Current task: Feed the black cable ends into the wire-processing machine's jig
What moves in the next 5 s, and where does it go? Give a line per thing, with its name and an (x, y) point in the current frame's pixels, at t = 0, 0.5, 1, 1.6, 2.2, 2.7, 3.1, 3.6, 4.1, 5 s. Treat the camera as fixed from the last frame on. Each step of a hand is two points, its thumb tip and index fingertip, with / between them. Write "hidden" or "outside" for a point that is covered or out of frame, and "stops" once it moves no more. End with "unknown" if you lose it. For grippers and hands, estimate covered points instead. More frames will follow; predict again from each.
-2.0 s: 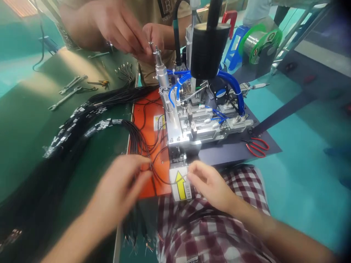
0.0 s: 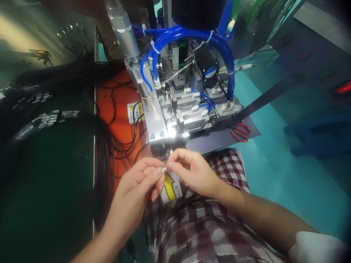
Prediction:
left hand: (164, 165)/(163, 168) (164, 166)/(162, 175) (163, 167)/(162, 174) (164, 167)/(161, 174) (166, 167)/(164, 179) (163, 168)/(161, 176) (163, 168)/(161, 175) (165, 170)/(162, 176) (166, 170)/(163, 178) (165, 168)/(164, 175)
right hand: (166, 164)/(169, 169) (167, 164)/(169, 170) (169, 166)/(166, 166) (168, 168)/(168, 173) (170, 167)/(171, 170) (168, 169)/(172, 173) (168, 168)/(170, 170) (172, 167)/(173, 174) (171, 165)/(172, 168) (173, 173)/(166, 175)

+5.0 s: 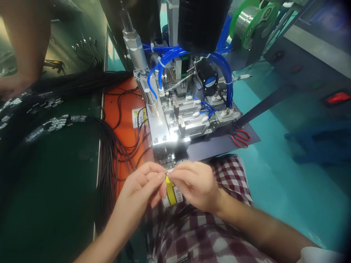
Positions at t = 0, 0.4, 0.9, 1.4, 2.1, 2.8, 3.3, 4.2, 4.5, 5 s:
right hand: (175, 175)/(168, 178) (168, 174)/(170, 180) (170, 173)/(171, 174) (169, 171)/(171, 175) (171, 171)/(173, 172) (171, 175)/(173, 180) (167, 175)/(171, 181) (168, 170)/(174, 176) (170, 170)/(174, 175) (169, 173)/(171, 177)

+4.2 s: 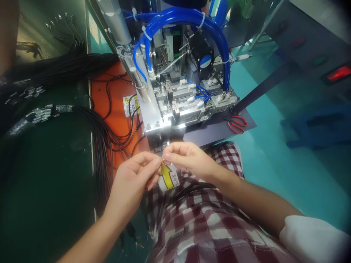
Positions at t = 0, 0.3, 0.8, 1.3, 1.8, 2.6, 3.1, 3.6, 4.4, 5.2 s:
thin black cable with stripped wire ends: (162, 159) (164, 160) (161, 159) (162, 159) (166, 150) (167, 149) (168, 152) (168, 152) (168, 147) (170, 145)
left hand: (162, 159)/(159, 169) (164, 161)/(161, 170) (162, 158)/(159, 167) (162, 157)/(158, 164) (167, 146)/(164, 155) (168, 149)/(165, 155) (169, 150)/(165, 155) (169, 151)/(165, 154) (160, 151)/(167, 149) (155, 159)/(169, 145)
right hand: (160, 155)/(168, 161) (164, 156)/(168, 161) (163, 159)/(166, 163) (166, 157)/(168, 161) (168, 151)/(170, 154) (168, 147)/(172, 152) (170, 151)/(178, 161) (168, 153)/(179, 162) (172, 142)/(176, 149) (171, 141)/(176, 148)

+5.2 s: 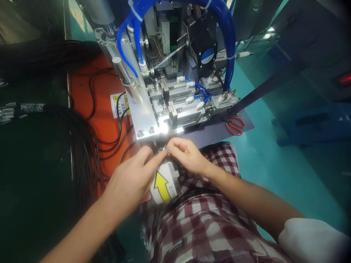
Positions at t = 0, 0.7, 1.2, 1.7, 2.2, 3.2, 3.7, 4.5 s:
left hand: (149, 168)/(165, 152) (155, 163)/(165, 152) (154, 162)/(164, 152) (152, 161)/(163, 152) (153, 160)/(162, 155) (153, 161)/(161, 155) stops

